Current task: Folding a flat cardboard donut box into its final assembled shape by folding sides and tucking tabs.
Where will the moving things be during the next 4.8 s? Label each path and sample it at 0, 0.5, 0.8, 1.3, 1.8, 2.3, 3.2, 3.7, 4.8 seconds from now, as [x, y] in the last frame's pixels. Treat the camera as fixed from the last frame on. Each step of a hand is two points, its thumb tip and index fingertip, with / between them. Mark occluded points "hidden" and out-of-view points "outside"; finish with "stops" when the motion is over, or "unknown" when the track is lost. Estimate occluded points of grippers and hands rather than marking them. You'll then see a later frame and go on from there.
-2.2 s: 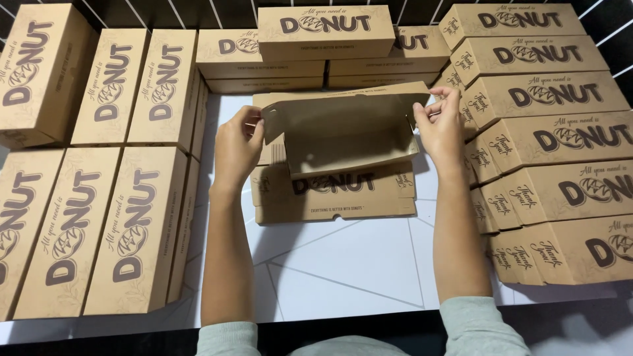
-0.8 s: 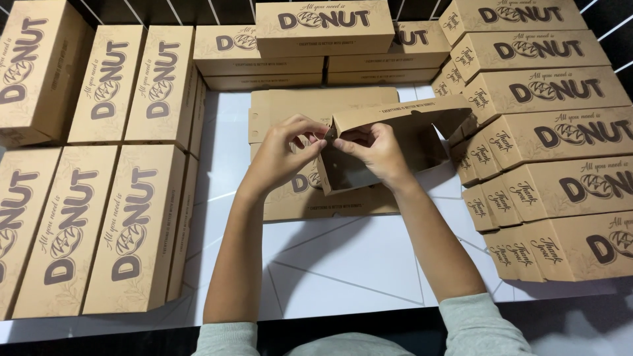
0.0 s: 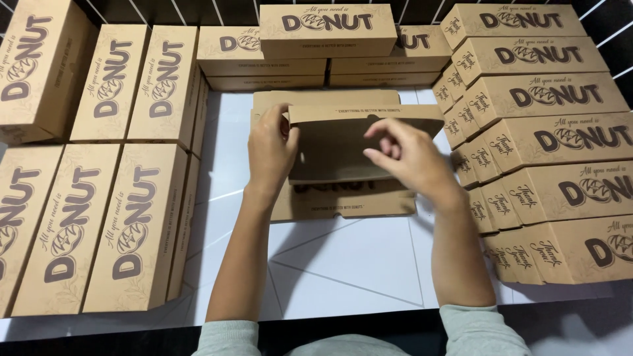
assembled brown donut box: [358, 141] [343, 135] [344, 126] [332, 125] [334, 119] [336, 122] [332, 123] [334, 126] [99, 77]
left hand: [289, 131]/[290, 109] [269, 131]/[271, 117] [289, 118]/[282, 102] [277, 113]/[269, 111] [276, 125]/[264, 105] [264, 123]/[266, 96] [275, 133]/[271, 111] [324, 137]/[313, 126] [131, 80]/[80, 65]
right hand: [373, 157]/[369, 137] [406, 130]/[405, 107] [409, 118]/[389, 104] [384, 123]/[381, 103] [376, 154]/[385, 103] [384, 134]/[391, 95] [379, 140]/[379, 106] [378, 130]/[383, 101] [376, 129]/[371, 117]

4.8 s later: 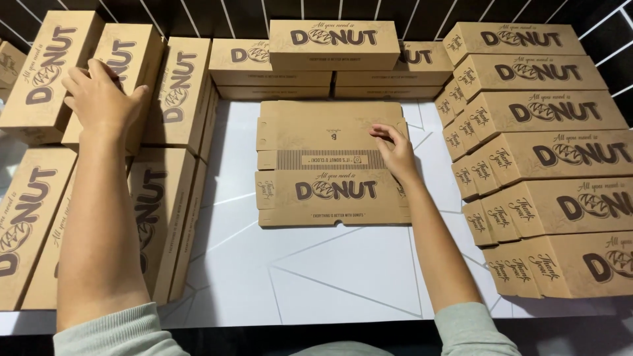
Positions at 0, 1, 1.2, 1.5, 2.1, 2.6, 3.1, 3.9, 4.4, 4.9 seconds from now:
flat cardboard donut box blank: [333, 160] [339, 164] [341, 164] [339, 161] [340, 151] [359, 151] [337, 162] [335, 152] stops
left hand: [146, 87]/[99, 72] [319, 228]/[335, 191] [320, 223]/[330, 193] [324, 216]/[321, 198] [254, 163]/[263, 155] [245, 98]/[242, 89] [316, 228]/[321, 204] [342, 208]/[341, 184] [329, 198]/[314, 169] [329, 199]/[316, 169]
right hand: [378, 139]/[373, 127] [348, 181]/[349, 151] [342, 219]/[341, 175] [345, 227]/[342, 186] [430, 178]/[420, 163] [473, 94]/[470, 106] [396, 109]/[403, 101] [340, 204]/[341, 176] [339, 203]/[336, 177] [346, 198]/[361, 169]

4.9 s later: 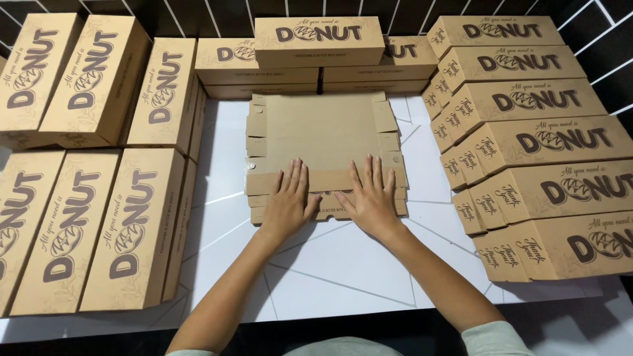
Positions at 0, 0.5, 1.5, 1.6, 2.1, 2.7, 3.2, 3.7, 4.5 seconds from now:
left hand: [320, 196]/[306, 167] [324, 198]/[316, 171] [323, 207]/[314, 172] [322, 205]/[312, 170] [326, 209]/[310, 172] [326, 205]/[314, 171] [318, 199]/[300, 166] [324, 204]/[315, 171] [304, 219]/[291, 207]
right hand: [336, 194]/[350, 165] [332, 197]/[334, 169] [330, 199]/[335, 171] [334, 196]/[343, 167] [335, 197]/[340, 169] [332, 201]/[325, 181] [338, 194]/[348, 167] [337, 198]/[339, 170] [367, 213]/[372, 204]

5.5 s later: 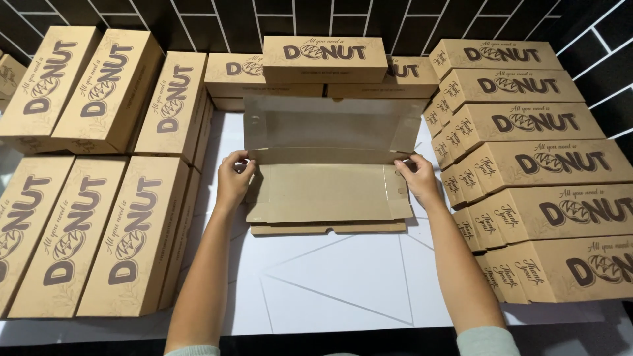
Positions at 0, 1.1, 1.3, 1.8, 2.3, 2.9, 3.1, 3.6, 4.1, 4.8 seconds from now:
flat cardboard donut box blank: [330, 160] [327, 180] [327, 178] [327, 178] [327, 180] [326, 179] [329, 178] [328, 179] [327, 179] [329, 187]
left hand: [253, 161]/[251, 152] [322, 184]/[318, 162] [321, 176]/[305, 152] [321, 176]/[303, 153] [324, 177]/[314, 156] [324, 180]/[320, 159] [323, 179]/[317, 158] [323, 181]/[322, 160] [322, 179]/[315, 156] [323, 233]/[320, 184]
right hand: [396, 164]/[397, 157] [328, 184]/[321, 165] [335, 173]/[343, 152] [331, 175]/[345, 153] [337, 176]/[337, 155] [333, 175]/[341, 153] [326, 184]/[319, 167] [329, 181]/[324, 161] [333, 175]/[342, 154] [328, 217]/[330, 183]

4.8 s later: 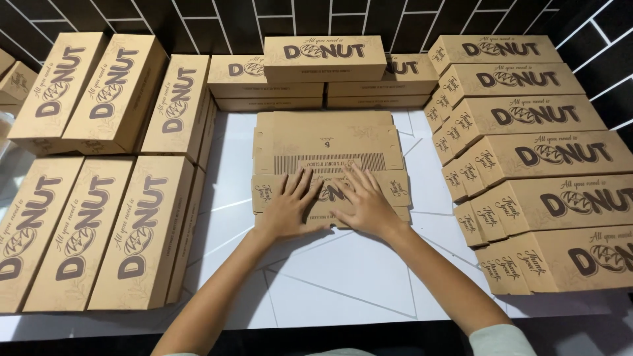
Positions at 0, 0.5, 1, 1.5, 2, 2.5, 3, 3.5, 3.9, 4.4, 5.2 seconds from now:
left hand: [326, 229]/[322, 180] [314, 223]/[317, 199] [314, 177]/[322, 148] [306, 165]/[295, 144] [316, 173]/[312, 151] [319, 175]/[311, 152] [322, 173]/[319, 151] [327, 173]/[313, 147] [326, 175]/[315, 149] [328, 178]/[320, 150] [314, 192]/[302, 149]
right hand: [330, 213]/[331, 179] [357, 222]/[338, 201] [342, 170]/[332, 151] [343, 164]/[353, 144] [337, 170]/[337, 150] [333, 174]/[337, 151] [342, 164]/[355, 143] [339, 167]/[350, 146] [336, 169]/[342, 147] [332, 176]/[334, 152] [349, 190]/[358, 148]

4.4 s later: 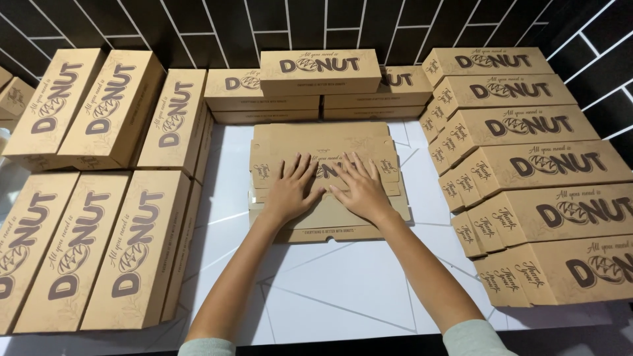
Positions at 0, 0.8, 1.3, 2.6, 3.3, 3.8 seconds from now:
left hand: [325, 189]/[317, 161] [311, 204]/[299, 160] [314, 203]/[300, 161] [299, 171]/[297, 164] [323, 163]/[315, 145] [322, 164]/[323, 143]
right hand: [329, 188]/[331, 163] [346, 201]/[354, 159] [348, 200]/[354, 157] [371, 171]/[364, 160] [333, 158]/[332, 141] [324, 157]/[324, 143]

